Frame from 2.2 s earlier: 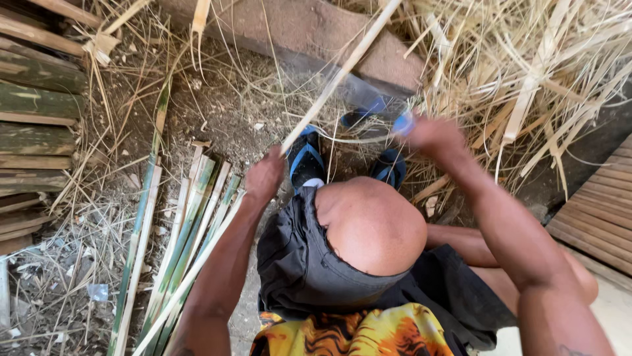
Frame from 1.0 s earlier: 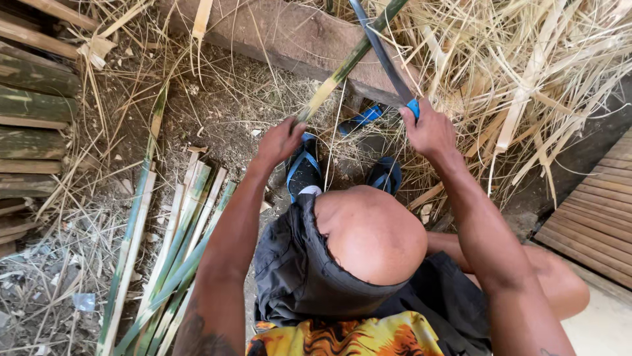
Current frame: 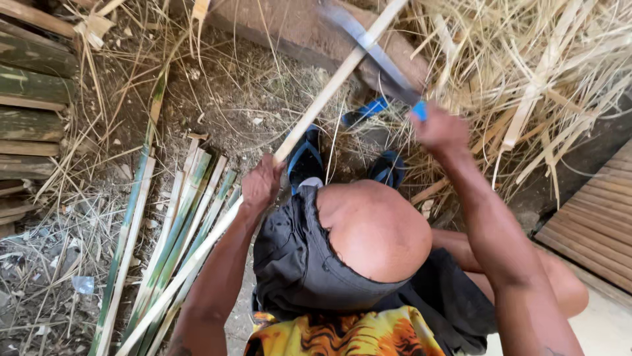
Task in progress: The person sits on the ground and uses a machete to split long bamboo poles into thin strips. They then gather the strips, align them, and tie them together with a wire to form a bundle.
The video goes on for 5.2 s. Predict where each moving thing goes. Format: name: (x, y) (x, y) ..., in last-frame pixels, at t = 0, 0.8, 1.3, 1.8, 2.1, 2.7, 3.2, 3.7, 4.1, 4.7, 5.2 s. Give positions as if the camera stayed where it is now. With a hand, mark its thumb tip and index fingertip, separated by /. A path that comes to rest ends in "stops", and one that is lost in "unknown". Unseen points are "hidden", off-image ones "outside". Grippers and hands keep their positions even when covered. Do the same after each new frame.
machete with blue handle: (380, 59) (362, 98) (389, 45) (326, 111) (473, 28) (466, 20) (369, 59) (359, 107) (417, 30) (407, 44) (306, 142)
long thin bamboo strip: (267, 172) (259, 175) (260, 177) (270, 161) (260, 164) (256, 163) (267, 166) (267, 174) (259, 179) (270, 156) (272, 157)
left hand: (285, 160)/(271, 160) (284, 160)/(268, 158) (277, 170)/(261, 170) (289, 148)/(279, 153) (277, 155)/(270, 164) (280, 149)/(267, 164) (284, 152)/(281, 164) (282, 166)/(277, 178) (273, 168)/(267, 182) (286, 148)/(276, 138) (283, 150)/(277, 148)
right hand: (406, 116)/(422, 119) (407, 114)/(425, 112) (419, 99)/(438, 101) (365, 154)/(379, 149) (465, 61)/(461, 79) (456, 64)/(460, 78) (395, 115)/(413, 117) (406, 127)/(425, 127) (438, 94)/(455, 98) (419, 111)/(432, 117) (353, 166)/(368, 153)

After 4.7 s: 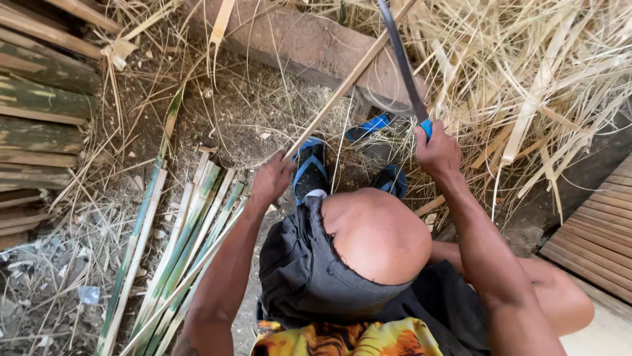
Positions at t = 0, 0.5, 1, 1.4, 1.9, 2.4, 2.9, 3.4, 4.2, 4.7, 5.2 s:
machete with blue handle: (406, 69) (311, 157) (396, 65) (411, 63) (378, 72) (386, 53) (304, 115) (355, 99) outside (537, 264) (612, 307)
long thin bamboo strip: (276, 170) (278, 171) (280, 165) (270, 186) (263, 186) (254, 207) (186, 305) hidden hidden hidden hidden
length of grey twine: hidden hidden hidden hidden hidden hidden hidden hidden (604, 350) (523, 280) (553, 326)
left hand: (292, 163)/(283, 153) (289, 165)/(283, 163) (307, 144)/(302, 120) (298, 165)/(295, 154) (298, 156)/(298, 159) (298, 152)/(292, 146) (236, 217)/(231, 215) (279, 156)/(273, 136) outside (549, 339)/(552, 322) (519, 330)/(519, 318)
right hand: (418, 130)/(430, 135) (355, 180)/(369, 169) (408, 109)/(424, 114) (428, 110)/(436, 116) (405, 120)/(411, 124) (398, 103)/(412, 105) (345, 156)/(361, 148) (382, 159)/(399, 151) outside (493, 288)/(508, 294) (552, 346)/(550, 343)

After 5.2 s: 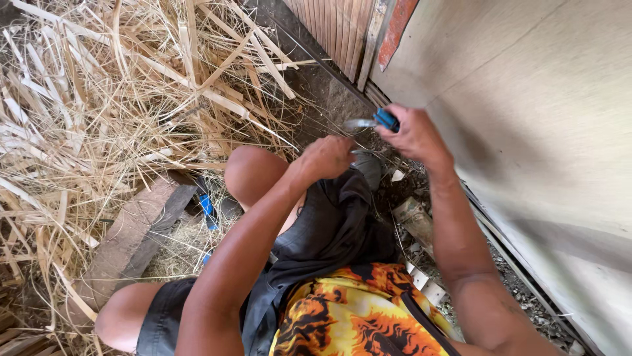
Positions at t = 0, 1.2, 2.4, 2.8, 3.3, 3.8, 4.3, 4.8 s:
machete with blue handle: (341, 77) (344, 143) (348, 85) (337, 81) (366, 88) (368, 181) (148, 170) (44, 263)
length of grey twine: (361, 124) (348, 92) (257, 115) (348, 136) (358, 141) (362, 117) (208, 101) (113, 227)
left hand: (355, 157)/(352, 150) (317, 13)/outside (143, 116)/(143, 104) (326, 136)/(333, 115) (330, 137)/(336, 132) (327, 105)/(334, 103) (155, 95)/(162, 93) (118, 236)/(111, 228)
right hand: (377, 131)/(382, 127) (367, 151)/(365, 159) (373, 115)/(365, 119) (364, 131)/(368, 134) (381, 138)/(376, 144) (406, 143)/(389, 164) (298, 144)/(297, 139) (182, 213)/(168, 200)

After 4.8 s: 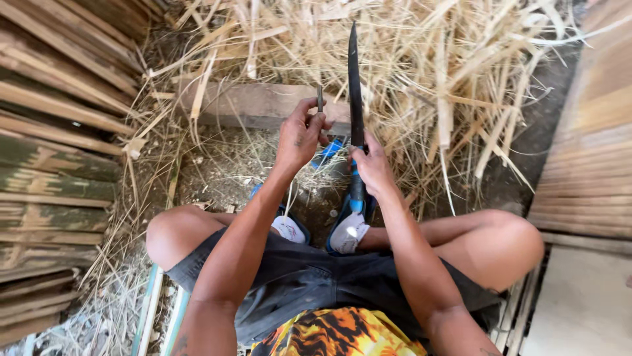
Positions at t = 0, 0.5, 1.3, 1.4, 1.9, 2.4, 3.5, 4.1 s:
machete with blue handle: (355, 109) (306, 121) (332, 128) stops
length of grey twine: (320, 104) (289, 116) (287, 108) (295, 113) (298, 131) (305, 127) (313, 131) (273, 127)
left hand: (322, 115)/(322, 104) (289, 122)/(290, 122) (286, 114)/(284, 101) (293, 120)/(292, 111) (300, 137)/(295, 128) (303, 135)/(302, 126) (294, 128)/(295, 126) (225, 108)/(230, 103)
right hand: (350, 150)/(354, 130) (328, 154)/(323, 139) (335, 156)/(346, 142) (335, 138)/(337, 133) (305, 133)/(307, 122) (319, 130)/(321, 125) (336, 125)/(339, 127) (315, 174)/(321, 171)

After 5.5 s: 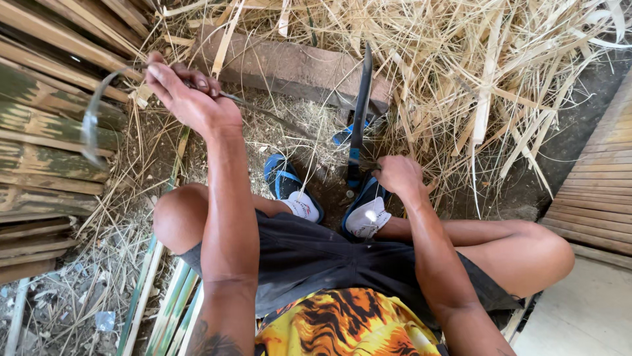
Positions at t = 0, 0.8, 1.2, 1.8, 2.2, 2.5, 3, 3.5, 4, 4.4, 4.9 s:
length of grey twine: (262, 114) (222, 109) (282, 122) (272, 111) (210, 188) (141, 235) (148, 231) (152, 219) (160, 206) (179, 192) (181, 174)
bunch of green and pale bamboo strips: hidden outside outside outside outside outside outside (157, 351) (178, 344) (181, 342) outside
left hand: (155, 69)/(158, 57) (178, 82)/(181, 75) (227, 152)/(223, 131) (249, 200)/(242, 194) (214, 212)/(212, 207) (231, 227)/(224, 222) (224, 231)/(207, 222) (224, 234)/(213, 226) (231, 236)/(224, 229) (236, 236)/(226, 228) (222, 258)/(208, 244)
right hand: (375, 174)/(382, 172) (292, 146)/(291, 129) (275, 124)/(263, 93) (256, 81)/(250, 86) (161, 166)/(167, 162) (111, 225)/(76, 200) (134, 227)/(143, 220) (143, 213)/(146, 203) (149, 198)/(156, 186) (173, 183)/(180, 174) (165, 170)/(182, 161)

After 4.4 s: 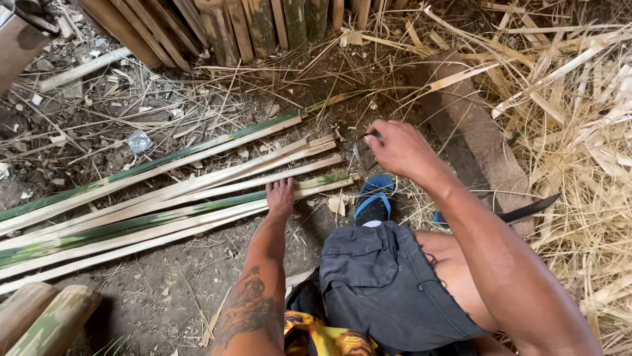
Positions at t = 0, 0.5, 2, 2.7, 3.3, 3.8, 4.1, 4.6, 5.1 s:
length of grey twine: (357, 146) (378, 138) (528, 230) (403, 228) (385, 149) (367, 147) (377, 158) (384, 158) (409, 166)
bunch of green and pale bamboo strips: (178, 222) (172, 227) (226, 246) (222, 283) (226, 294) stops
bunch of pale bamboo strips: (178, 193) (178, 193) (178, 193) (178, 193) (178, 193) (163, 198) (171, 199) (172, 209) (153, 199)
left hand: (290, 194)/(290, 180) (285, 204)/(285, 184) (349, 239)/(348, 196) (383, 283)/(380, 249) (289, 162)/(278, 142) (300, 173)/(298, 142) (299, 166)/(297, 145) (299, 183)/(300, 157) (301, 159)/(282, 138)
right hand: (368, 139)/(372, 135) (380, 127)/(385, 130) (567, 183)/(540, 177) (422, 250)/(396, 244) (401, 149)/(406, 150) (378, 144)/(378, 147) (387, 148)/(384, 153) (400, 153)/(395, 156) (434, 165)/(426, 162)

